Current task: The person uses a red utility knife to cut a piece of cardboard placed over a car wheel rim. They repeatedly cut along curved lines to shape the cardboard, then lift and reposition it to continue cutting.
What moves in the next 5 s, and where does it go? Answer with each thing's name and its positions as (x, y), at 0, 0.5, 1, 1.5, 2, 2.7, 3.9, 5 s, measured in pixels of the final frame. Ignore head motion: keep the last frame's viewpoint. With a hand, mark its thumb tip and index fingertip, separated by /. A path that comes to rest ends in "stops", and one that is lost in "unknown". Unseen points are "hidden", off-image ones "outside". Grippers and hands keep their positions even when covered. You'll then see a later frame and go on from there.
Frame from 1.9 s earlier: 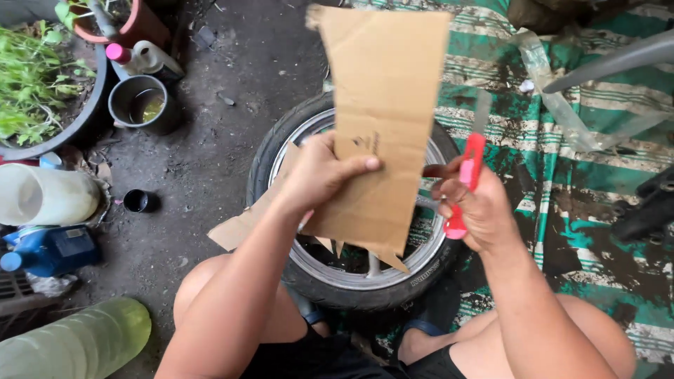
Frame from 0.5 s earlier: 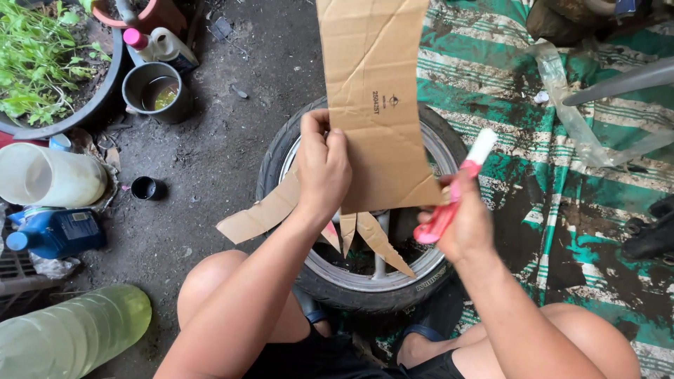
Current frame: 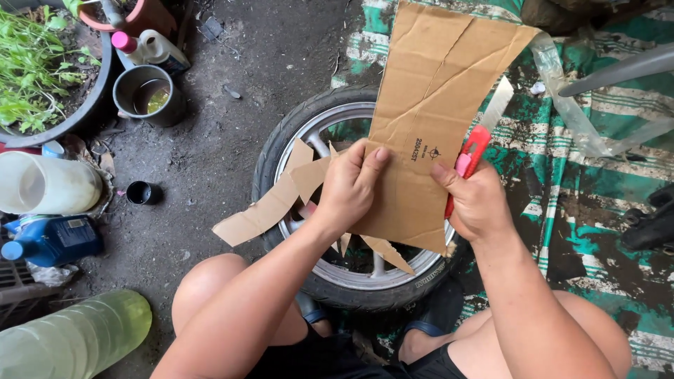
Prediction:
large folded brown cardboard piece: (430, 124) (393, 99) (386, 98) (384, 99) (384, 100) (385, 104) (382, 111) (376, 114)
red utility knife: (472, 153) (399, 187) (396, 187) (394, 185) (392, 190) (395, 195) (397, 216) (392, 223)
left hand: (383, 148)/(383, 164) (367, 135)/(359, 144) (362, 131)/(353, 142) (364, 130)/(356, 140) (358, 122)/(354, 133) (360, 119)/(355, 134) (387, 119)/(346, 134) (377, 131)/(365, 118)
right hand: (423, 158)/(435, 154) (398, 212)/(407, 171) (398, 211)/(400, 164) (400, 209)/(399, 163) (402, 213)/(396, 167) (402, 219)/(397, 175) (403, 239)/(400, 195) (401, 247)/(396, 205)

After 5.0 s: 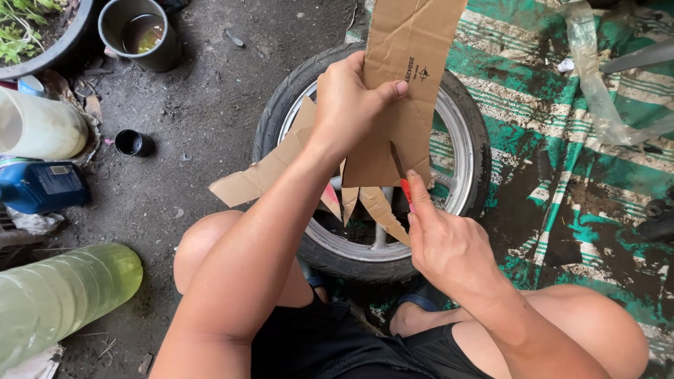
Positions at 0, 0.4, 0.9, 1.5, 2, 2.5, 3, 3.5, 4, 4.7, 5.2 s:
large folded brown cardboard piece: (404, 67) (404, 67) (393, 63) (383, 45) (467, 110) (480, 150) (467, 159) (452, 143) (456, 107) (422, 75) (421, 70)
red utility knife: (406, 192) (407, 195) (405, 197) (513, 159) (506, 142) (512, 142) (517, 142) (522, 141) (506, 138) (435, 160) (436, 157)
left hand: (405, 87)/(391, 71) (403, 86)/(389, 71) (394, 77)/(378, 63) (402, 72)/(372, 50) (434, 105)/(437, 132) (457, 148)/(453, 155) (462, 154)/(462, 150) (425, 153)/(442, 177) (418, 143)/(398, 109) (403, 112)/(409, 88) (401, 114)/(403, 85)
right hand: (414, 218)/(413, 173) (415, 221)/(414, 177) (415, 226)/(411, 179) (498, 165)/(499, 155) (467, 150)/(466, 132) (473, 153)/(476, 131) (462, 172)/(460, 142) (558, 128)/(464, 139) (464, 162)/(478, 158) (438, 190)/(443, 140) (440, 184)/(444, 137)

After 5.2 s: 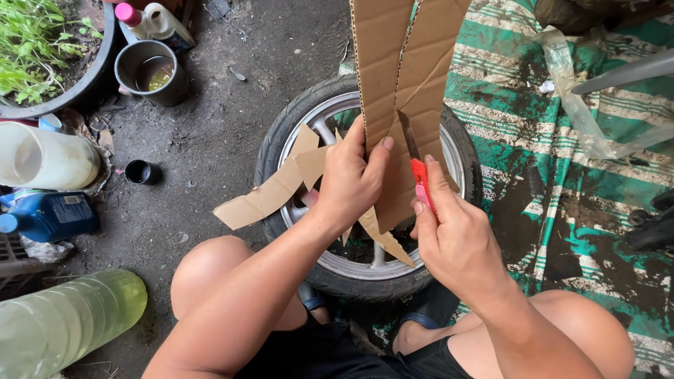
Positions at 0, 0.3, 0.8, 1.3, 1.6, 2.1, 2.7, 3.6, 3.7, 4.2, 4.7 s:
large folded brown cardboard piece: (402, 103) (402, 104) (405, 102) (403, 109) (401, 107) (444, 128) (402, 211) (404, 150) (404, 151) (371, 135) (377, 135)
red utility knife: (421, 179) (420, 178) (419, 178) (415, 184) (419, 186) (490, 168) (467, 222) (469, 172) (463, 173) (443, 198) (438, 212)
left hand: (387, 141)/(388, 116) (388, 142)/(389, 115) (387, 142)/(389, 115) (384, 135)/(384, 106) (381, 124)/(377, 96) (405, 154)/(395, 157) (376, 145)/(400, 145) (398, 147)/(416, 142) (405, 160)/(412, 152) (376, 146)/(381, 126) (387, 154)/(383, 112)
right hand: (426, 204)/(427, 161) (425, 204)/(427, 161) (422, 203)/(424, 161) (424, 206)/(422, 168) (424, 209)/(421, 171) (436, 180)/(461, 163) (445, 207)/(446, 186) (435, 176)/(436, 148) (434, 177)/(427, 147) (441, 222)/(451, 168) (439, 239)/(443, 181)

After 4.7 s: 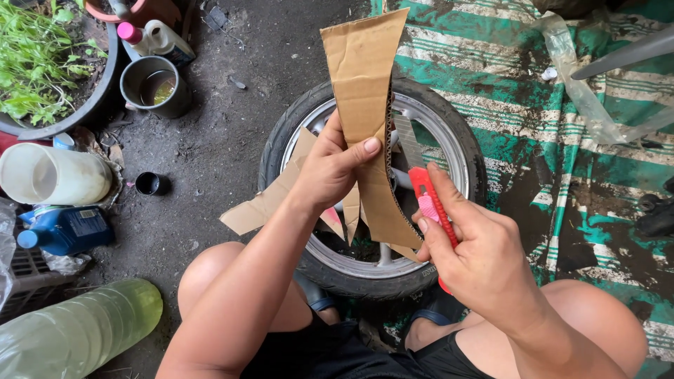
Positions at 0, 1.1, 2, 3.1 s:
large folded brown cardboard piece: (365, 126) (364, 119) (355, 113) (341, 120)
red utility knife: (427, 197) (410, 195) (400, 199) (442, 238)
left hand: (376, 144)/(370, 104) (363, 124)/(364, 96) (353, 116)/(355, 91) (322, 96)/(331, 79)
right hand: (429, 223)/(430, 167) (417, 226)/(416, 175) (412, 229)/(404, 184) (449, 265)/(436, 213)

